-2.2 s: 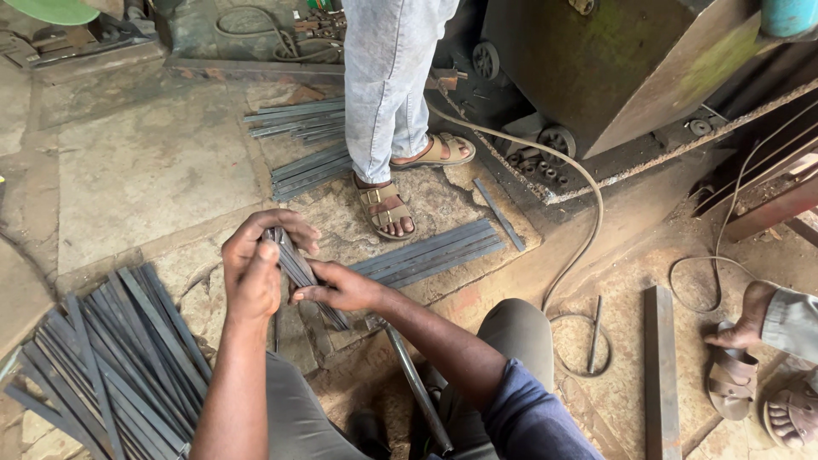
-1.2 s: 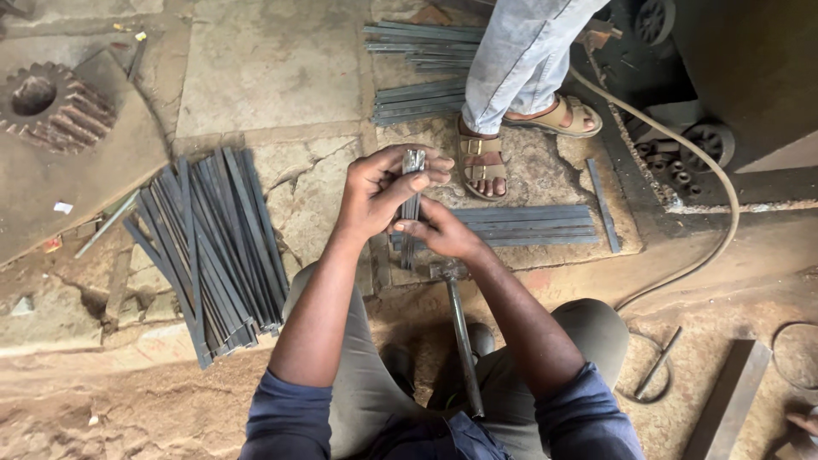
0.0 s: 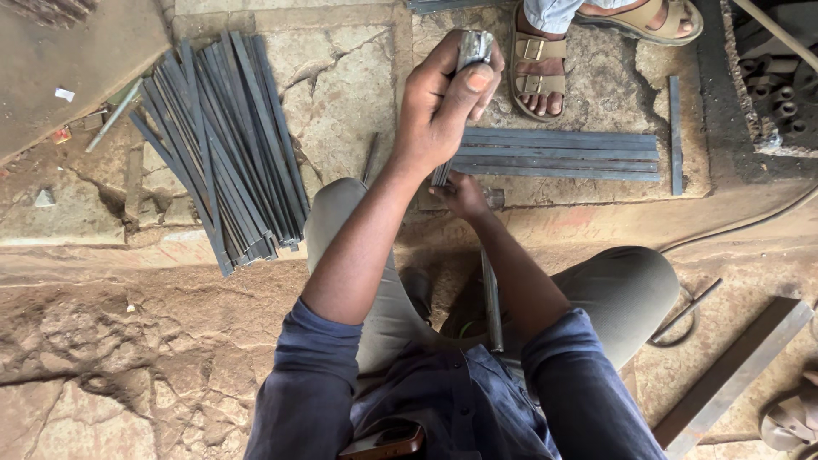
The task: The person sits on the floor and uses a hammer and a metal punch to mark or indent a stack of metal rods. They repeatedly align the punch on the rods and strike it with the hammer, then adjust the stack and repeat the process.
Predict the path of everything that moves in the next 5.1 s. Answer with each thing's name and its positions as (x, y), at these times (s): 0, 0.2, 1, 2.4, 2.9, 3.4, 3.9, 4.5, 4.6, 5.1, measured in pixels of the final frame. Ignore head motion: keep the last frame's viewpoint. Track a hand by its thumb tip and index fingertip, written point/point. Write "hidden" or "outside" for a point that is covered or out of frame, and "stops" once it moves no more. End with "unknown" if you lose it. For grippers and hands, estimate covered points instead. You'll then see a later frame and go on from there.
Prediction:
bundle of flat metal strips: (458, 115) (461, 115) (454, 117) (444, 223) (466, 244) (468, 241) (446, 232) (364, 189) (359, 174) (305, 172)
left hand: (477, 82)/(497, 72) (481, 82)/(500, 72) (481, 86)/(494, 70) (473, 231)/(409, 175) (549, 323)/(496, 253) (541, 319)/(486, 251) (493, 252)/(477, 238) (373, 158)/(348, 151) (373, 164)/(357, 125) (363, 158)/(353, 150)
right hand: (431, 193)/(434, 177) (433, 193)/(436, 178) (427, 197)/(448, 196) (508, 201)/(523, 184) (502, 213)/(524, 195) (486, 219)/(508, 197) (445, 241)/(466, 196) (407, 201)/(417, 181) (407, 197)/(413, 176) (395, 192)/(400, 171)

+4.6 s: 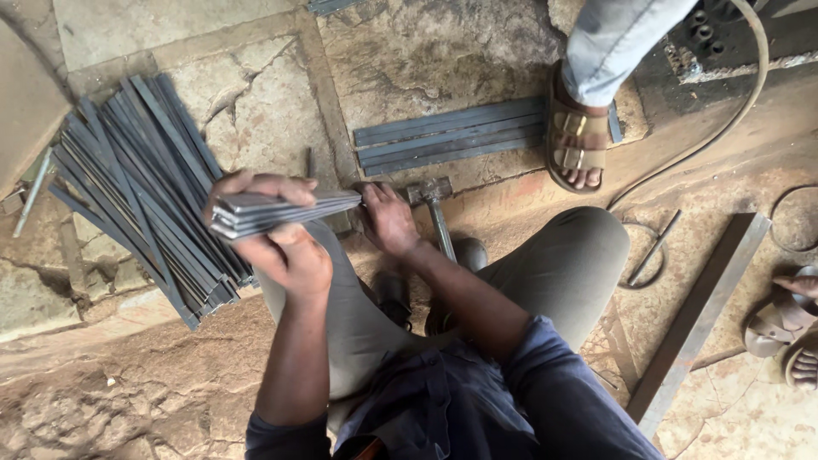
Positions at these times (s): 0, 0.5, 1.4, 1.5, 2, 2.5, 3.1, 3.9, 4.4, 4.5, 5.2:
bundle of flat metal strips: (291, 212) (239, 219) (227, 228) (228, 226) (227, 206) (241, 189) (226, 173) (291, 179) (277, 175) (248, 176) (250, 170)
row of flat metal strips: (473, 133) (473, 133) (473, 133) (473, 133) (473, 133) (473, 133) (470, 91) outside outside outside outside
metal-handled hammer: (445, 243) (445, 243) (445, 243) (445, 243) (445, 243) (445, 243) (445, 243) (445, 243) (445, 243) (445, 243) (422, 211)
left hand: (278, 223)/(254, 182) (289, 196)/(278, 189) (256, 207)/(245, 194) (257, 204)/(247, 192) (257, 186)/(246, 184) (267, 172)/(260, 175) (242, 161)/(252, 155) (271, 182)/(270, 180) (289, 180)/(280, 166) (276, 174)/(272, 157) (278, 163)/(267, 153)
right hand: (358, 210)/(359, 187) (345, 208)/(344, 186) (356, 189)/(352, 189) (357, 189)/(351, 190) (363, 187)/(357, 158) (458, 158)/(484, 122) (440, 134)/(458, 98) (403, 11)/outside (403, 4)/outside (408, 30)/outside (434, 260)/(434, 267)

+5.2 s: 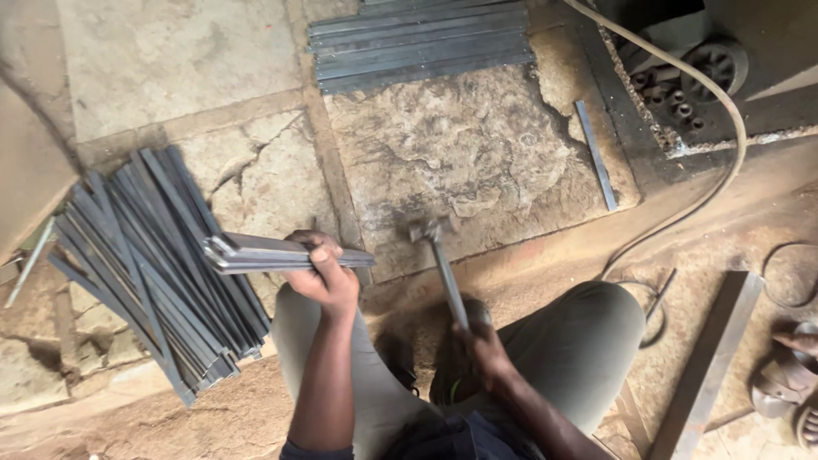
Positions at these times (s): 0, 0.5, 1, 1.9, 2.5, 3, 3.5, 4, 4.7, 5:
bundle of flat metal strips: (289, 257) (301, 267) (300, 259) (307, 265) (329, 228) (325, 213) (322, 200) (319, 188) (322, 209) (335, 217)
metal-handled hammer: (446, 279) (476, 99) (471, 84) (459, 262) (471, 326) (466, 296) (475, 363) (468, 337) (476, 315) (494, 346)
left hand: (317, 250)/(304, 238) (327, 255)/(325, 248) (330, 251)/(326, 243) (328, 260)/(294, 239) (348, 226)/(327, 211) unknown
right hand: (459, 328)/(459, 335) (478, 149)/(488, 135) (476, 139)/(488, 122) (453, 306)/(453, 303) (468, 370)/(468, 353) (464, 324)/(465, 330) (480, 395)/(481, 398) (471, 368)/(466, 357) (463, 350)/(451, 322) (427, 315)/(421, 262)

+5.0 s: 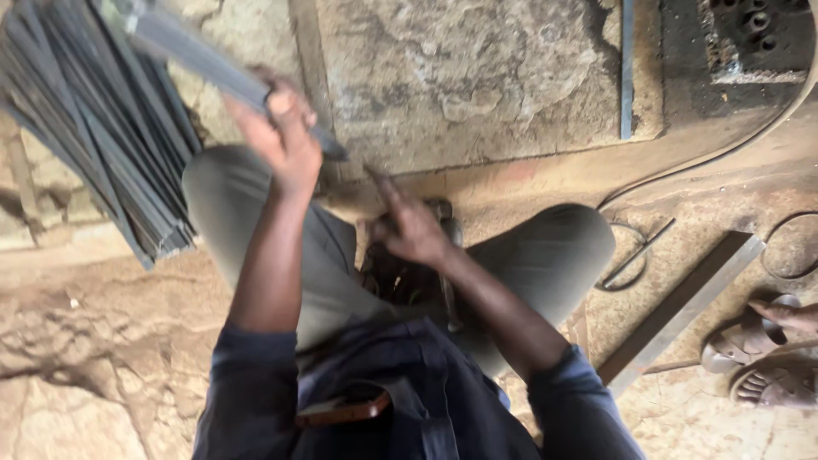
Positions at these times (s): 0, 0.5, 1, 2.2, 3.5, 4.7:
bundle of flat metal strips: (243, 83) (369, 131) (469, 132) (477, 114) stops
left hand: (272, 97)/(260, 75) (302, 119)/(326, 112) (404, 137)/(413, 142) (404, 147)/(376, 102) (418, 158)/(385, 111) (423, 180)/(396, 135)
right hand: (369, 225)/(371, 165) (419, 154)/(420, 138) (480, 142)/(482, 131) (467, 119)/(491, 73) (458, 129)/(487, 82) (487, 146)/(481, 115)

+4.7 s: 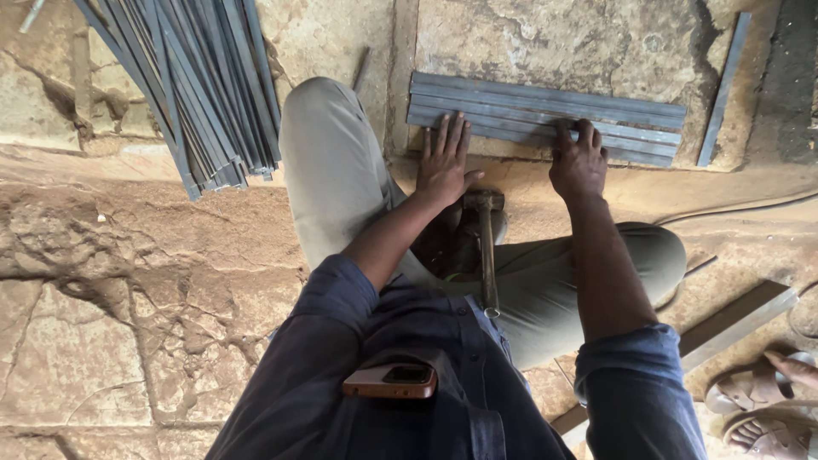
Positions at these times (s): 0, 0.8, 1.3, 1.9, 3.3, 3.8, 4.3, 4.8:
left hand: (482, 175)/(466, 124) (409, 118)/(397, 104) (410, 125)/(398, 107) (419, 130)/(408, 105) (420, 135)/(404, 111) (417, 121)/(394, 92) (421, 119)/(407, 89) (426, 120)/(405, 90)
right hand: (554, 155)/(557, 123) (686, 146)/(690, 131) (659, 165)/(661, 156) (655, 164)/(665, 146) (642, 171)/(650, 152) (655, 151)/(674, 134) (656, 149)/(664, 132) (672, 138)/(676, 123)

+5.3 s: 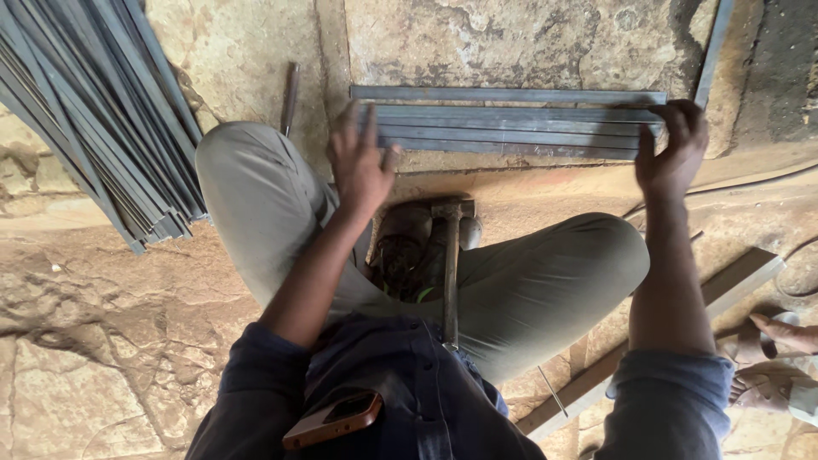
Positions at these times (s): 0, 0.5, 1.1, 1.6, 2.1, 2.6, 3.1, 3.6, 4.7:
bundle of flat metal strips: (509, 123) (509, 118) (511, 106) (519, 86) (531, 85) (547, 81) (551, 81) (549, 83) (513, 148)
metal-handled hammer: (451, 268) (451, 268) (451, 268) (451, 268) (451, 268) (451, 268) (451, 268) (451, 268) (448, 296)
short flat metal strip: (714, 45) (714, 45) (714, 45) (714, 45) (729, 36) (738, 45) (736, 48) (728, 49) (683, 163)
left hand: (400, 146)/(367, 106) (434, 154)/(398, 94) (437, 141)/(409, 72) (450, 123)/(421, 55) (490, 124)/(468, 48) (496, 118)/(480, 46) (497, 118)/(479, 46) (496, 114)/(476, 49) (264, 249)/(272, 247)
right hand: (645, 134)/(651, 116) (576, 158)/(604, 107) (574, 141)/(606, 81) (584, 126)/(614, 60) (710, 116)/(735, 97) (699, 104)/(711, 108) (696, 120)/(696, 109) (690, 119)/(696, 106) (427, 319)/(434, 287)

